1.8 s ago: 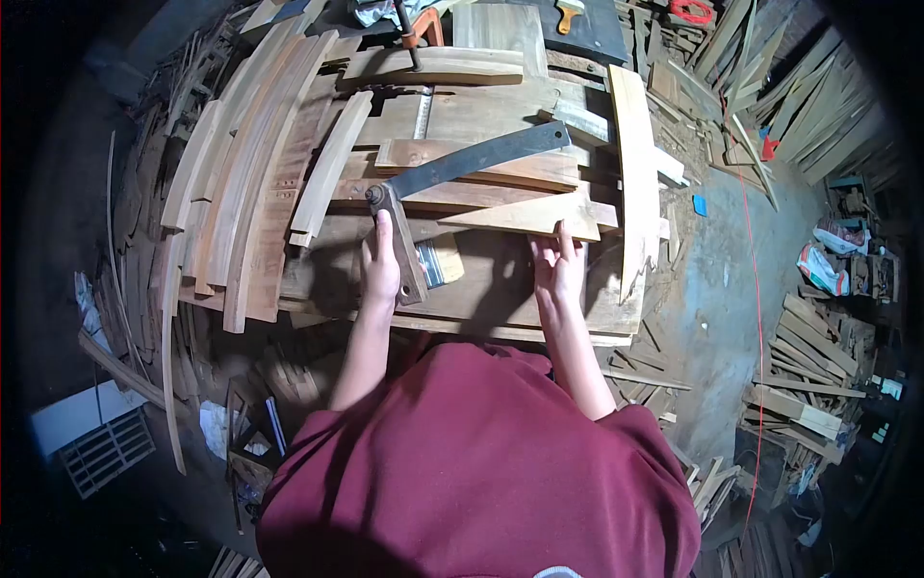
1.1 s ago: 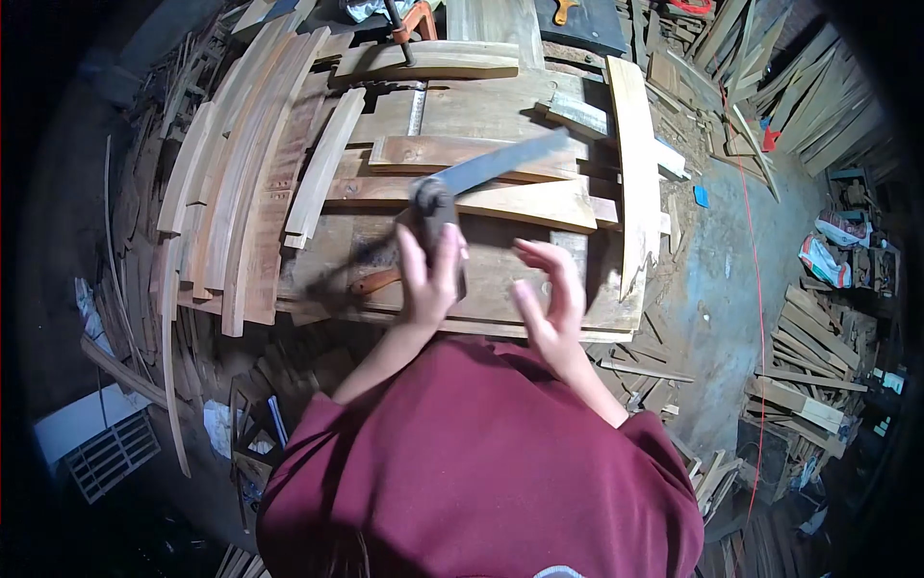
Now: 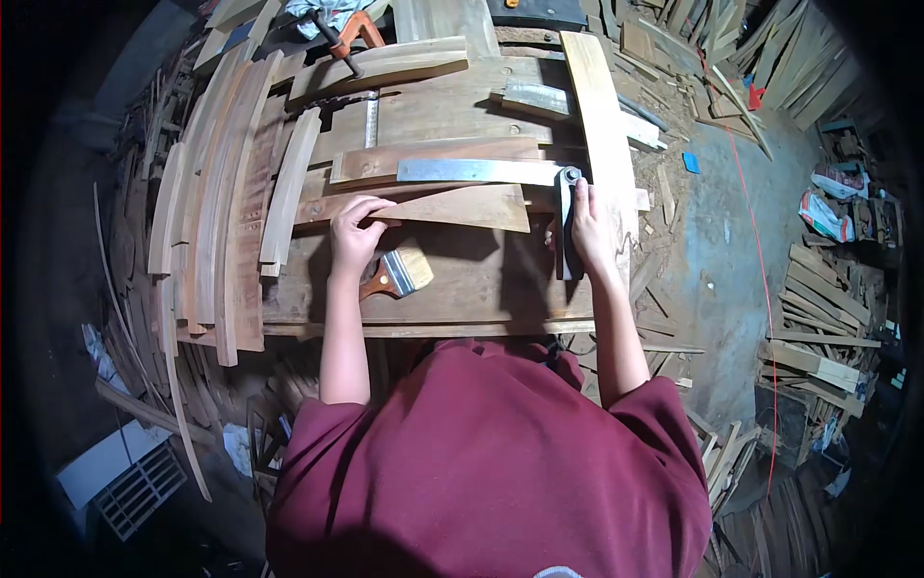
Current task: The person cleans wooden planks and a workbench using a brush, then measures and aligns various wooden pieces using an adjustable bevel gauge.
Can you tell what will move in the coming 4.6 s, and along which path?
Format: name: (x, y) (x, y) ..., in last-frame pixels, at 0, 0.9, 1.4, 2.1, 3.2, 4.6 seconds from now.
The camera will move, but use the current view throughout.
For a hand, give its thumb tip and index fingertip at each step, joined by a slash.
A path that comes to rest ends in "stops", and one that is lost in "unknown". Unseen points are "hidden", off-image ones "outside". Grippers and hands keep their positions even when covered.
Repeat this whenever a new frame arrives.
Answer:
adjustable bevel gauge: (537, 173) (511, 172) (509, 171) (509, 170) (510, 173) (495, 162)
triangular wooden wedge: (469, 207) (466, 211) (471, 206) (472, 203) (475, 208) (448, 194)
left hand: (381, 222)/(389, 204) (377, 214)/(376, 201) (388, 211)/(365, 181) (381, 211)/(372, 197) (382, 213)/(359, 202) (455, 264)/(435, 218)
right hand: (584, 182)/(565, 194) (558, 187)/(540, 185) (552, 188)/(547, 179) (551, 186)/(537, 194) (553, 193)/(552, 181) (495, 224)/(506, 197)

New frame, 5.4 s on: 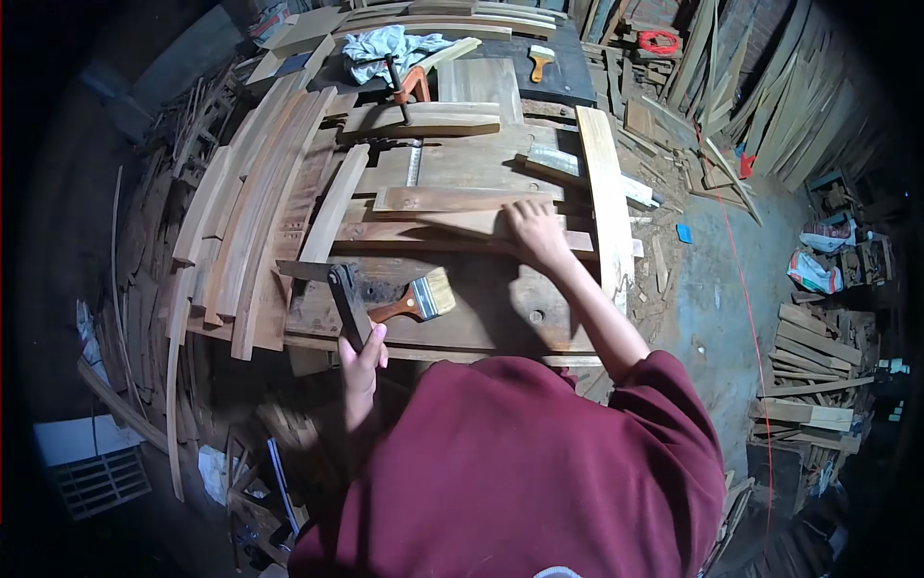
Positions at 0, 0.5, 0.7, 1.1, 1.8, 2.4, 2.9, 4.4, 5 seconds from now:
adjustable bevel gauge: (331, 273) (346, 254) (349, 258) (450, 249) (588, 220) (642, 233) (578, 219) (551, 247) (549, 245)
triangular wooden wedge: (484, 224) (608, 156) (604, 158) (616, 181) stops
short pale wooden plank with notched end: (333, 201) (333, 201) (333, 201) (333, 201) (343, 195) (487, 227) (493, 220) (484, 224) (482, 223)
left hand: (380, 327)/(373, 328) (382, 313)/(380, 319) (385, 320)/(380, 324) (454, 325)/(438, 314) (337, 230)/(315, 227) (448, 238)/(445, 213) (465, 228)/(450, 190) (423, 235)/(425, 208) (417, 234)/(424, 207)
right hand: (497, 243)/(510, 206) (599, 172)/(627, 174) (587, 175)/(625, 168) (442, 303)/(450, 271) (601, 251)/(586, 243) (664, 263)/(632, 254) (611, 243)/(581, 245) (586, 254)/(569, 266) (584, 251)/(564, 264)

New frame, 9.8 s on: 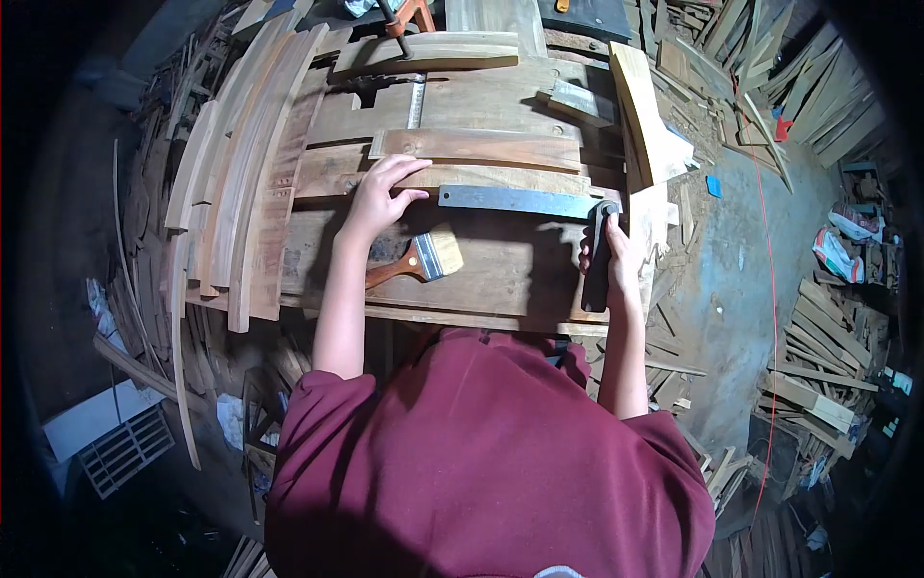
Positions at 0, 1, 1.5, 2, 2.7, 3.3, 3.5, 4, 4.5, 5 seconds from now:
adjustable bevel gauge: (575, 207) (575, 209) (577, 222) (575, 216) (573, 201) (572, 203) (571, 202) (572, 202) (581, 207) (615, 207)
short pale wooden plank with notched end: (495, 178) (493, 183) (495, 201) (501, 192) (500, 178) (502, 180) (501, 179) (500, 179) (498, 177) (469, 206)
left hand: (424, 195)/(427, 161) (418, 192)/(426, 165) (422, 214)/(430, 185) (425, 201)/(431, 170) (431, 189)/(434, 158) (430, 189)/(435, 159) (430, 190)/(435, 159) (430, 190)/(434, 160) (434, 192)/(432, 160) (459, 199)/(443, 163)
right hand: (614, 218)/(595, 231) (617, 221)/(593, 235) (620, 231)/(595, 247) (614, 226)/(595, 240) (613, 212)/(592, 226) (612, 213)/(592, 229) (612, 211)/(591, 227) (611, 212)/(590, 227) (619, 219)/(599, 234) (655, 244)/(623, 237)

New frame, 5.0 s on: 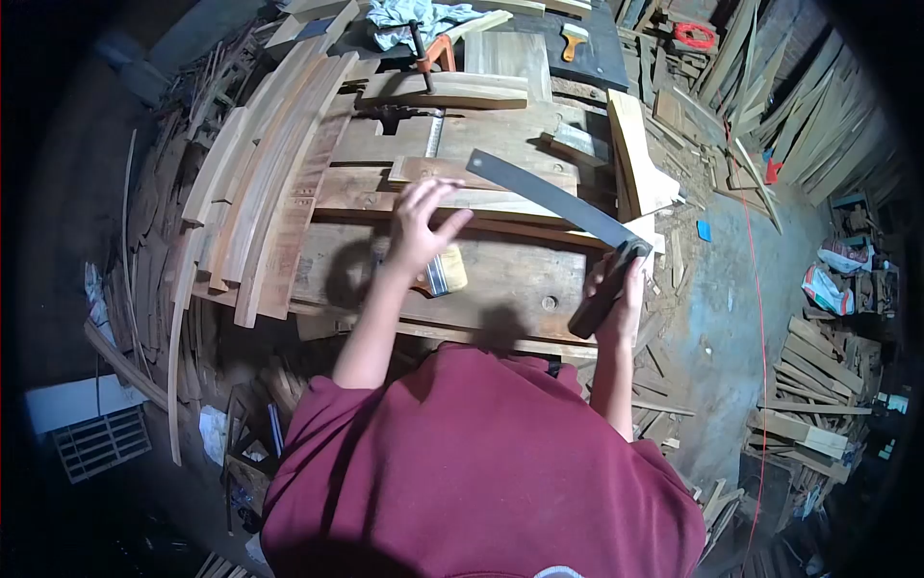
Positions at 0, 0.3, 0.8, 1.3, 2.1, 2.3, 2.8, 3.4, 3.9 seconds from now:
adjustable bevel gauge: (606, 228) (529, 214) (381, 229) (362, 225) stops
short pale wooden plank with notched end: (505, 204) (505, 204) (505, 204) (490, 204) (603, 173) (633, 217) (607, 221) (527, 192) (546, 206)
paintbrush with brown wooden handle: (435, 275) (435, 275) (435, 275) (435, 275) (435, 275) (435, 275) (435, 275) (426, 265) (414, 263)
left hand: (472, 216)/(460, 184) (528, 299)/(514, 230) (400, 274)/(378, 258) (361, 269)/(347, 249) (365, 259)/(349, 236) (365, 262)/(350, 240) (397, 277)/(381, 251) (415, 288)/(401, 271) (394, 289)/(383, 277)
right hand: (641, 260)/(613, 256) (537, 263)/(531, 234) (503, 238)/(513, 215) (519, 224)/(545, 199) (631, 244)/(653, 232) (650, 281)/(671, 272) (627, 275)/(650, 271) (540, 237)/(565, 239) (552, 273)/(571, 253)

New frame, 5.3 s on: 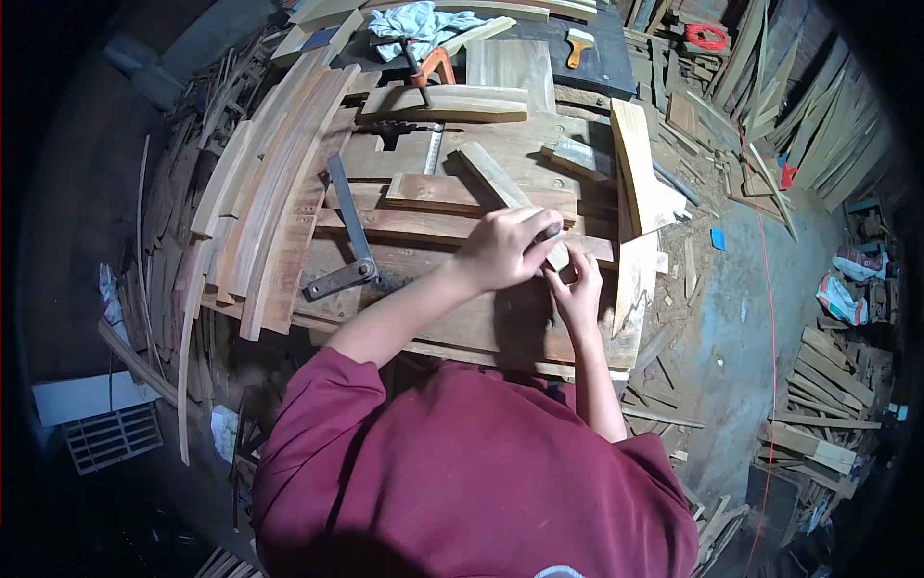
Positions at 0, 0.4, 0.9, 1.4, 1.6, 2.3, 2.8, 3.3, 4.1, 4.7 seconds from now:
short pale wooden plank with notched end: (507, 194) (517, 203) (528, 219) (522, 220) (505, 199) (502, 194) (515, 218) (507, 206) (507, 204) (506, 212)
paintbrush with brown wooden handle: (550, 231) (445, 132) (485, 187) (502, 203) (536, 257) (539, 235) (455, 166) (543, 259) (539, 274) (399, 215)
left hand: (551, 233)/(553, 221) (449, 100)/(447, 101) (435, 159)/(442, 157) (495, 220)/(512, 204) (527, 253)/(535, 239) (546, 243)/(551, 226) (439, 143)/(439, 137) (540, 263)/(551, 251) (524, 283)/(535, 276) (354, 211)/(361, 206)
right hand: (547, 271)/(563, 243) (545, 266)/(564, 242) (558, 258)/(555, 262) (539, 283)/(558, 264) (544, 282)/(563, 263) (561, 263)/(551, 274) (540, 280)/(557, 261) stops

